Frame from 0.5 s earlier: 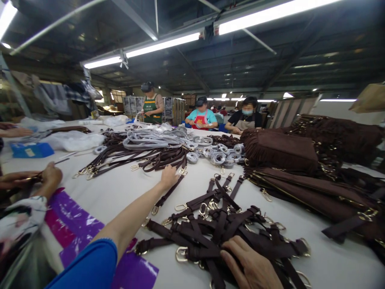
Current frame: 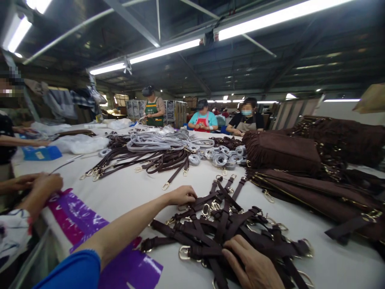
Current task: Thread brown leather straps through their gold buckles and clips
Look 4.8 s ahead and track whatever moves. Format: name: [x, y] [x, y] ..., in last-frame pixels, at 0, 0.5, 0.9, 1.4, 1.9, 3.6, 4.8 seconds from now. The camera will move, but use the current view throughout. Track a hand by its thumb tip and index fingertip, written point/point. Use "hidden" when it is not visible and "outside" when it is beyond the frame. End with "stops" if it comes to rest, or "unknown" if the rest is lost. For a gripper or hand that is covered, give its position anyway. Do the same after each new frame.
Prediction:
short brown strap with gold clip: [191, 201] [172, 205] stops
long brown strap with gold clips: [176, 173] [182, 173] [200, 232] [206, 241] [189, 234] [204, 238] [204, 238]
left hand: [190, 196]/[193, 192] [184, 187]/[179, 189] [215, 253]/[215, 250] [221, 262]/[217, 248] [206, 229]/[206, 234] outside outside
right hand: [224, 250]/[223, 253] [224, 251]/[223, 254] [234, 241]/[219, 249] [219, 274]/[206, 249] [239, 287]/[215, 266] outside outside

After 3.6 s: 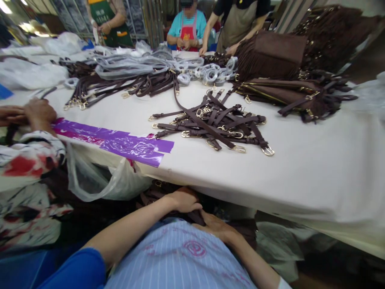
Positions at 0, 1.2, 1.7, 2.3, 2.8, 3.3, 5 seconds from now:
bundle of brown buckled straps: [186, 209] [175, 206] [173, 205] [168, 204] [198, 183] [265, 164] [333, 250]
left hand: [201, 207]/[194, 211] [157, 215]/[158, 223] [158, 203]/[163, 210] [162, 196]/[172, 193] [191, 182]/[210, 181] unknown
right hand: [193, 225]/[193, 211] [190, 226]/[182, 212] [180, 229]/[188, 222] [175, 233]/[165, 217] [206, 213]/[186, 180] [268, 198]/[244, 178] outside/[275, 251]

